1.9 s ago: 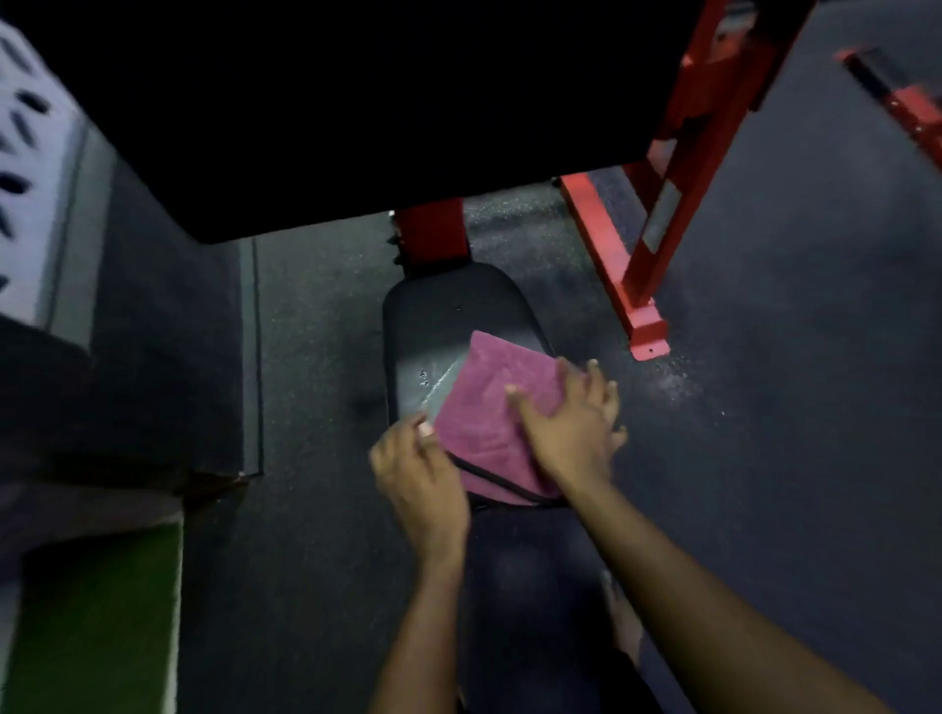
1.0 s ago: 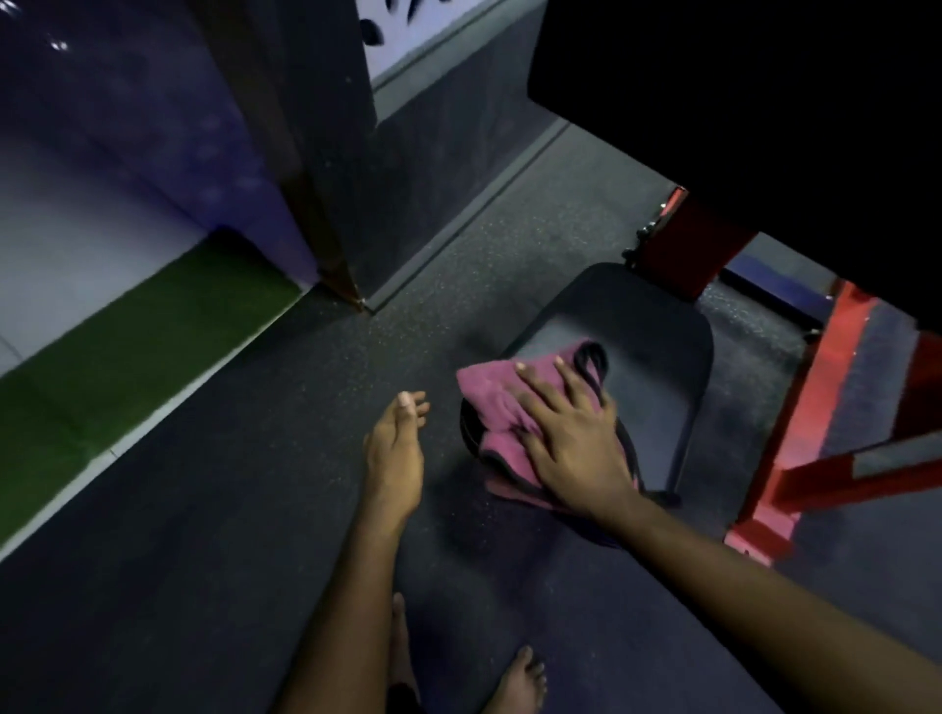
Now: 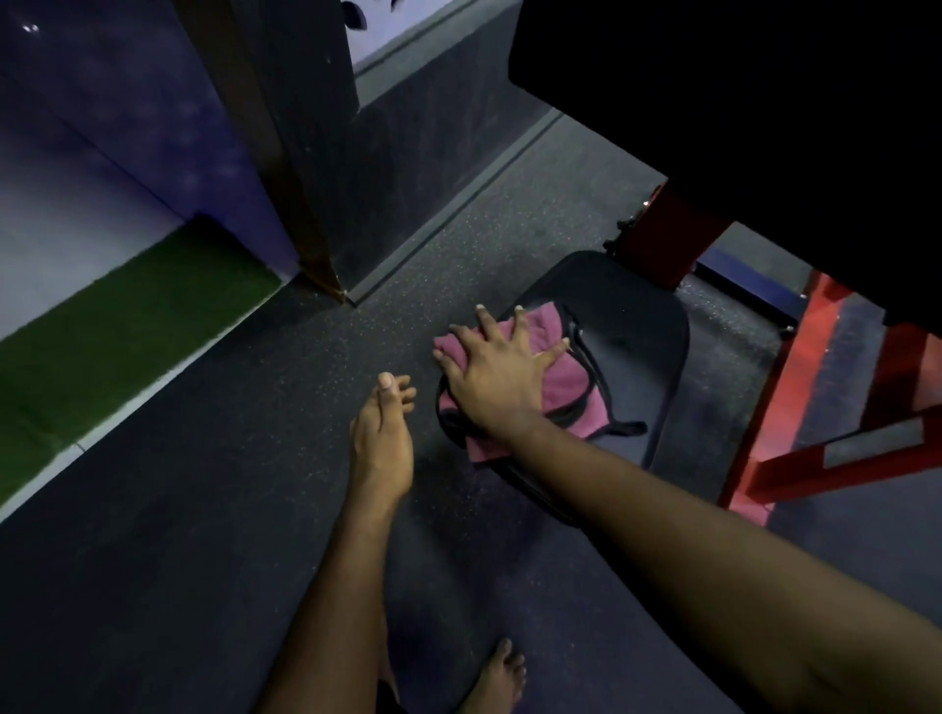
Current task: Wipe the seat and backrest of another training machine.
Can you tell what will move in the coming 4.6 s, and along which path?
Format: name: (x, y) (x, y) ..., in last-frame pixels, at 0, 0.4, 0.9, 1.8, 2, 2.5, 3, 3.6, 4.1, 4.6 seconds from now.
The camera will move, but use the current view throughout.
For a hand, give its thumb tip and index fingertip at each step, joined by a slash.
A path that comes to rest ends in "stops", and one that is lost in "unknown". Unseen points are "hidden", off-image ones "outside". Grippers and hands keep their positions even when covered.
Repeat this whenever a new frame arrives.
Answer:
pink cleaning cloth with black trim: (527, 383) (596, 451) (610, 459) (632, 426) (643, 383) (600, 358) (588, 349) (589, 299) (649, 311) (652, 400)
left hand: (381, 372)/(411, 376) (451, 337)/(454, 348) (454, 347)/(456, 368) (453, 350)/(462, 369) (455, 349)/(462, 368) (452, 346)/(457, 360) (451, 347)/(454, 361) (449, 350)/(459, 370) stops
right hand: (440, 354)/(455, 329) (533, 453)/(542, 406) (554, 430)/(573, 393) (594, 380)/(626, 349) (608, 338)/(637, 316) (536, 316)/(554, 288) (520, 318)/(532, 283) (531, 273)/(541, 260) (616, 274)/(637, 261) (644, 365)/(678, 346)

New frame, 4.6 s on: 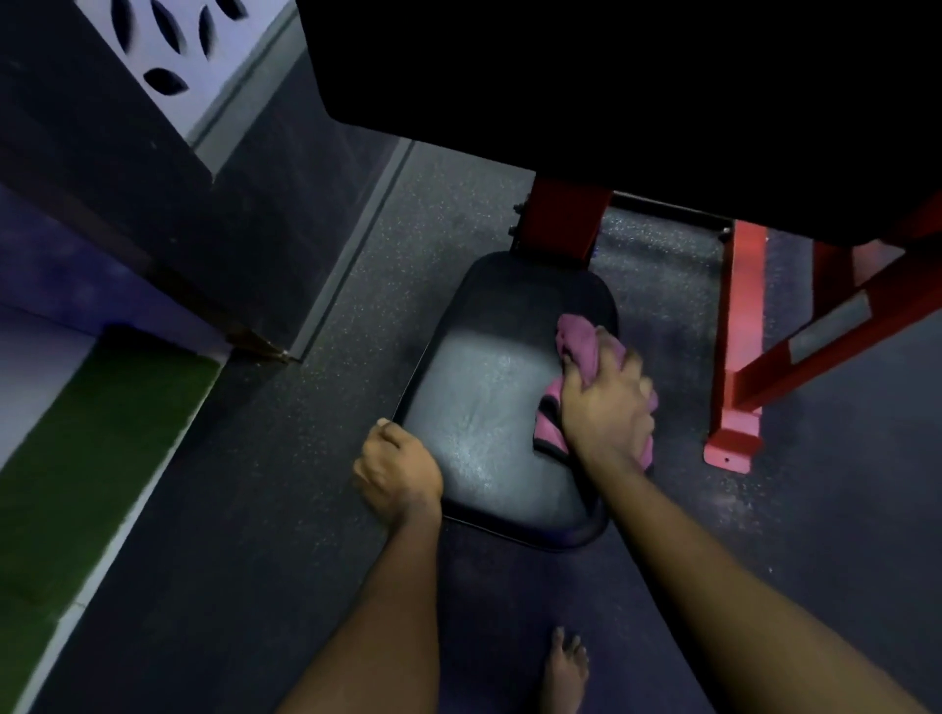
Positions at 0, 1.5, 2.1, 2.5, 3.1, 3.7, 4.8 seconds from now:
pink cleaning cloth with black trim: (592, 395) (492, 374) (568, 474) (575, 489) (595, 445) (595, 356) (535, 281)
left hand: (376, 419)/(395, 430) (340, 421)/(369, 422) (379, 371)/(390, 374) (422, 364)/(413, 378) (429, 367)/(414, 381) (431, 368)/(417, 382) (418, 375)/(416, 384)
right hand: (572, 364)/(601, 330) (414, 382)/(422, 342) (517, 445)/(550, 398) (567, 451)/(627, 449) (606, 400)/(628, 417) (585, 324)/(628, 311) (475, 273)/(492, 249)

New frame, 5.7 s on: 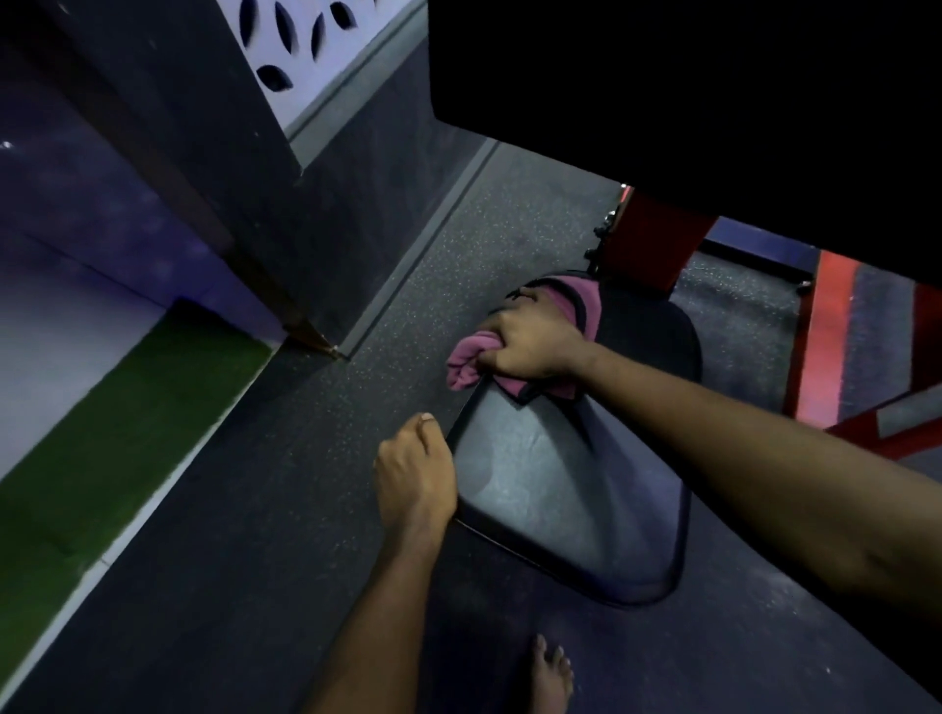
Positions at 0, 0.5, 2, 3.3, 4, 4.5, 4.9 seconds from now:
pink cleaning cloth with black trim: (530, 339) (485, 405) (517, 510) (651, 533) (611, 446) (559, 667) hidden
left hand: (417, 418)/(437, 437) (334, 446)/(357, 451) (354, 479)/(373, 478) (465, 412)/(459, 406) (447, 422)/(448, 413) (341, 555)/(429, 442) unknown
right hand: (473, 358)/(493, 353) (419, 430)/(452, 423) (444, 536)/(410, 463) (649, 484)/(728, 473) (539, 438)/(548, 386) (596, 576)/(571, 514) unknown

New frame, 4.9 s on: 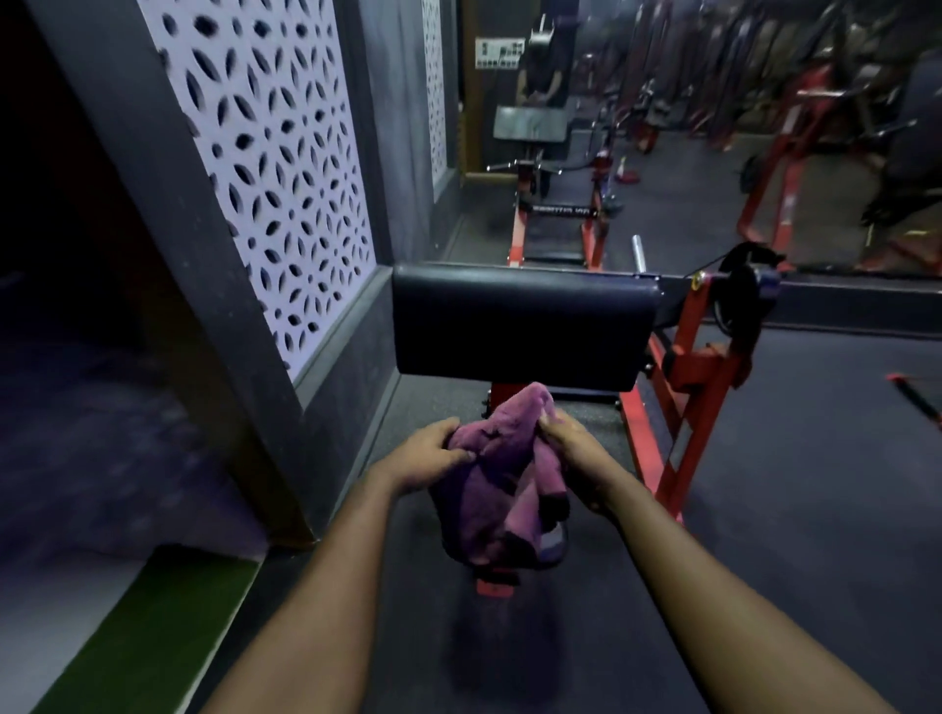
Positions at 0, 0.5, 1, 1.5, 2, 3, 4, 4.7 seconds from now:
pink cleaning cloth with black trim: (500, 476) (486, 416) (559, 363) (627, 325) (619, 290) (611, 290) (612, 289) (587, 287)
left hand: (473, 455)/(464, 451) (507, 362)/(484, 373) (587, 319)/(546, 309) (639, 281)/(589, 277) (616, 242)/(605, 234) (652, 264)/(632, 266) (645, 275)/(627, 269) (625, 264)/(603, 266)
right hand: (531, 411)/(521, 415) (540, 388)/(544, 386) (612, 333)/(626, 316) (679, 305)/(679, 304) (669, 261)/(667, 255) (665, 307)/(651, 291) (659, 278)/(656, 288) (659, 279)/(652, 285)

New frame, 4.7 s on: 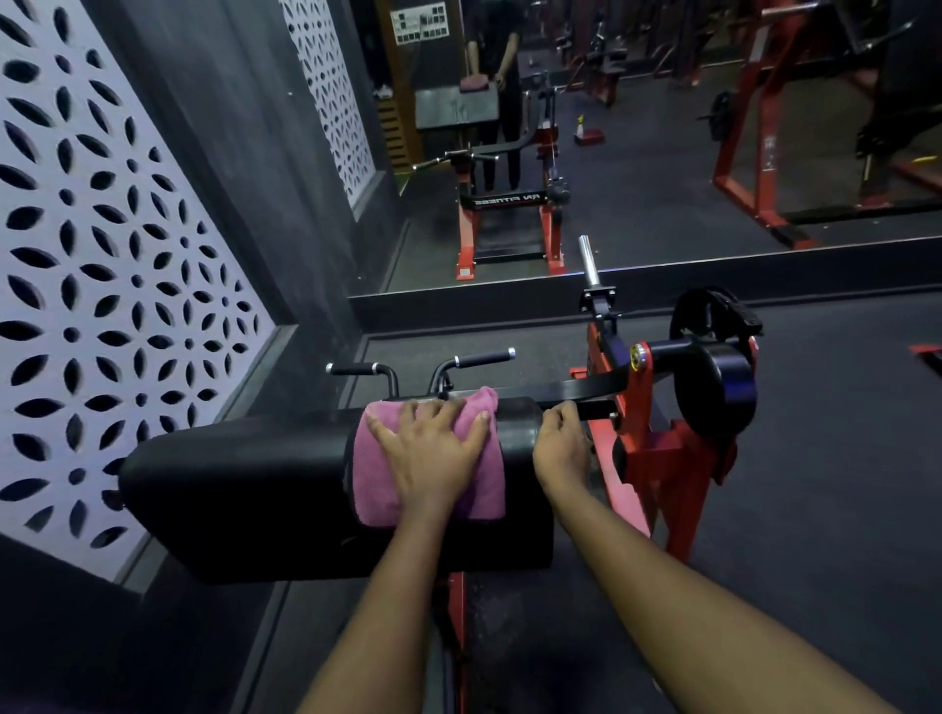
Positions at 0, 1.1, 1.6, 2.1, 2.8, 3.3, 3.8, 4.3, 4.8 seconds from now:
pink cleaning cloth with black trim: (428, 459) (375, 465) (321, 467) (293, 471) (214, 471) (179, 477) (190, 480) (190, 489) (247, 504)
left hand: (484, 415)/(462, 404) (429, 431)/(411, 410) (365, 432)/(354, 414) (335, 438)/(327, 417) (246, 427)/(244, 423) (211, 433)/(208, 425) (219, 441)/(215, 431) (207, 450)/(157, 449) (232, 474)/(188, 505)
right hand: (554, 413)/(546, 424) (553, 411)/(549, 420) (464, 410)/(473, 410) (461, 407)/(475, 409) (368, 407)/(382, 402) (365, 407)/(386, 400) (365, 408)/(388, 402) (359, 412)/(380, 394) (304, 422)/(299, 411)

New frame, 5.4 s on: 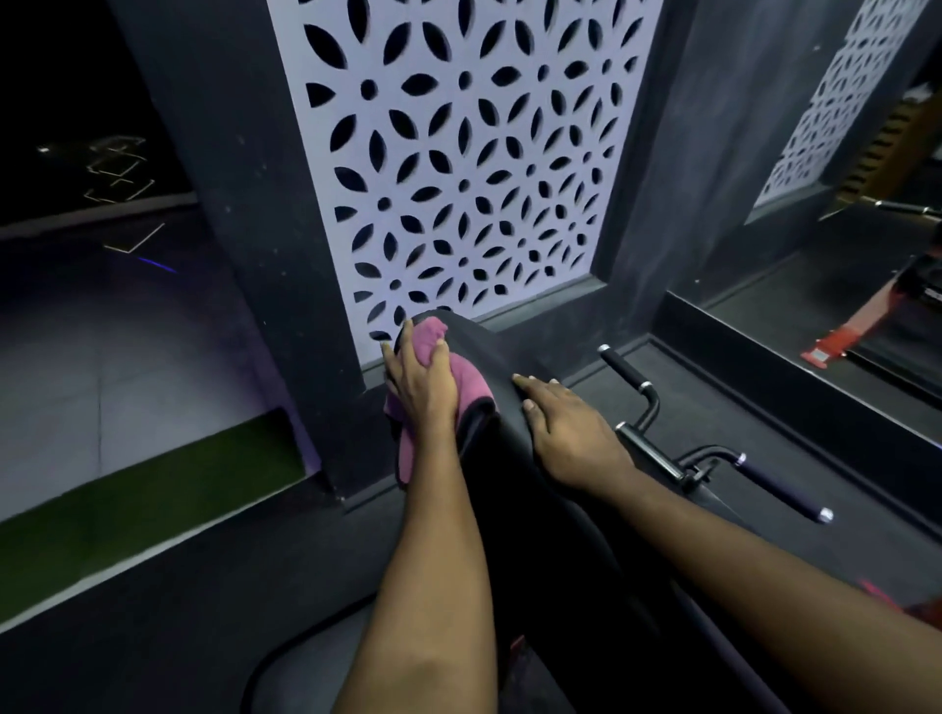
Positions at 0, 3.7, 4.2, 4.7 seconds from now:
right hand: (528, 402)/(517, 376) (500, 374)/(511, 390) stops

